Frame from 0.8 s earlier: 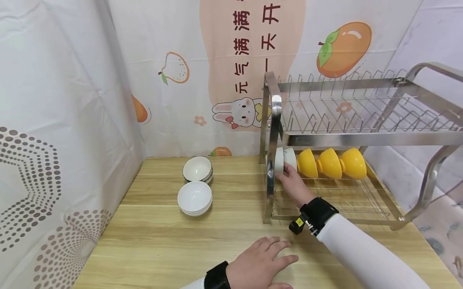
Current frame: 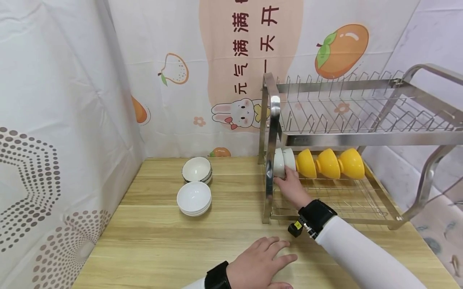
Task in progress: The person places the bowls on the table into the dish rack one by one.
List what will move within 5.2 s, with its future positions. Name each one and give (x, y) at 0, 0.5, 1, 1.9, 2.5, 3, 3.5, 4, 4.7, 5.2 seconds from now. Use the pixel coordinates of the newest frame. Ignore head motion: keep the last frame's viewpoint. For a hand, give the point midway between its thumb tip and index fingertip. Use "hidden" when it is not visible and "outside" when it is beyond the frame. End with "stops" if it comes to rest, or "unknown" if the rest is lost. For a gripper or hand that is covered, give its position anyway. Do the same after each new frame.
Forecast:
plain white bowl: (194, 197) (194, 197) (194, 197) (194, 197) (193, 197) (194, 197) (206, 195) (262, 238) (283, 247) (286, 245)
right hand: (284, 171) (292, 175) (314, 217) (330, 236) (327, 238) (327, 238) (322, 239) (299, 261) (301, 279) (304, 275)

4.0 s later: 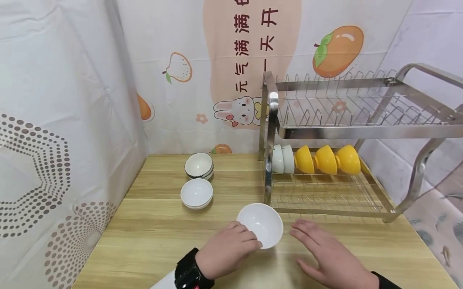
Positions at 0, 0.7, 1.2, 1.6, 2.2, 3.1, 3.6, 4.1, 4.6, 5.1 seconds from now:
plain white bowl: (260, 226) (280, 233) (283, 231) (297, 219) (359, 190) (365, 188) stops
left hand: (259, 251) (278, 261) (281, 258) (296, 243) (312, 246) unknown
right hand: (296, 247) (297, 262) (299, 259) (313, 241) (376, 201) (381, 197) (384, 195) (355, 204) (310, 228) (315, 230)

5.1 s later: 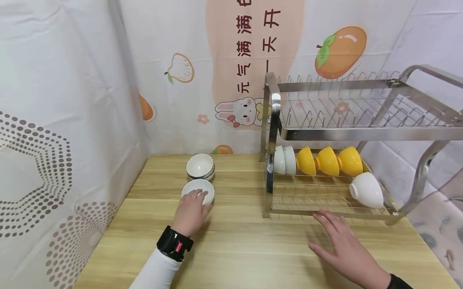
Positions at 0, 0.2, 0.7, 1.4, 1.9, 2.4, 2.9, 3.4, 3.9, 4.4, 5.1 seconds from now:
plain white bowl: (198, 189) (198, 190) (198, 192) (223, 191) (278, 245) (284, 245) (298, 228) (344, 189) stops
left hand: (213, 201) (210, 204) (210, 208) (231, 213) (279, 275) (287, 276) (298, 247) (302, 243) (304, 243) (304, 241) (292, 234)
right hand: (317, 232) (320, 234) (320, 235) (314, 241) (301, 262) (303, 279) (316, 249) (359, 203) (357, 200) (356, 200) (343, 211)

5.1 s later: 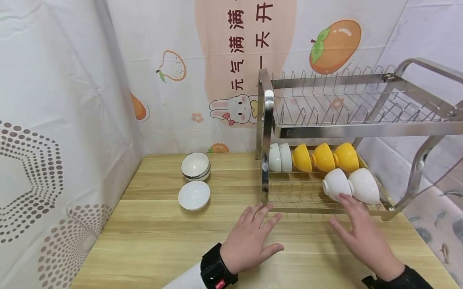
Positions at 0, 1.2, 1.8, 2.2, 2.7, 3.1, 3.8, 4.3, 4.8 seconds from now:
plain white bowl: (194, 195) (193, 192) (194, 194) (212, 201) (259, 233) (278, 245) (284, 238) (308, 200) (314, 187)
left hand: (287, 232) (212, 202) (206, 210) (221, 219) (259, 260) (278, 273) (282, 265) (295, 236) (295, 229)
right hand: (339, 208) (320, 234) (319, 232) (315, 233) (294, 255) (295, 276) (299, 273) (320, 215) (326, 196)

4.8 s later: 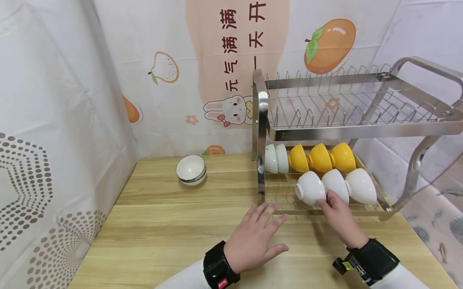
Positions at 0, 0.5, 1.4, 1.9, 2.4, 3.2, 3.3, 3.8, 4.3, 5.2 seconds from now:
cream bowl with dark rim: (190, 168) (190, 168) (190, 168) (190, 168) (190, 168) (191, 166) (191, 166) (190, 167) (187, 161) (255, 237)
left hand: (292, 233) (294, 233) (274, 226) (257, 228) (237, 206) (201, 180) (201, 178) (201, 176) (197, 173) (254, 263)
right hand: (323, 198) (321, 198) (327, 206) (313, 237) (311, 242) (316, 247) (316, 246) (316, 245) (315, 245) (276, 264)

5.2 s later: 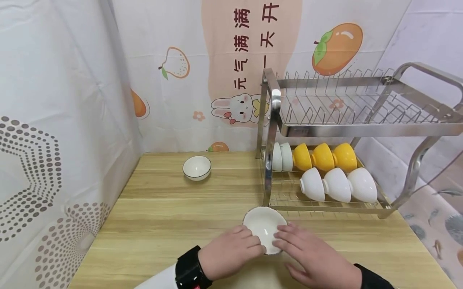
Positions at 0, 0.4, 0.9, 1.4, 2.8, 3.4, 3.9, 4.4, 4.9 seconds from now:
cream bowl with dark rim: (265, 229) (272, 235) (282, 221) (296, 187) (291, 183) stops
left hand: (262, 255) (269, 261) (279, 244) (279, 248) (275, 246) (271, 240) unknown
right hand: (284, 255) (289, 263) (295, 245) (307, 194) (300, 187) (310, 197) (313, 234) (314, 246) (335, 259)

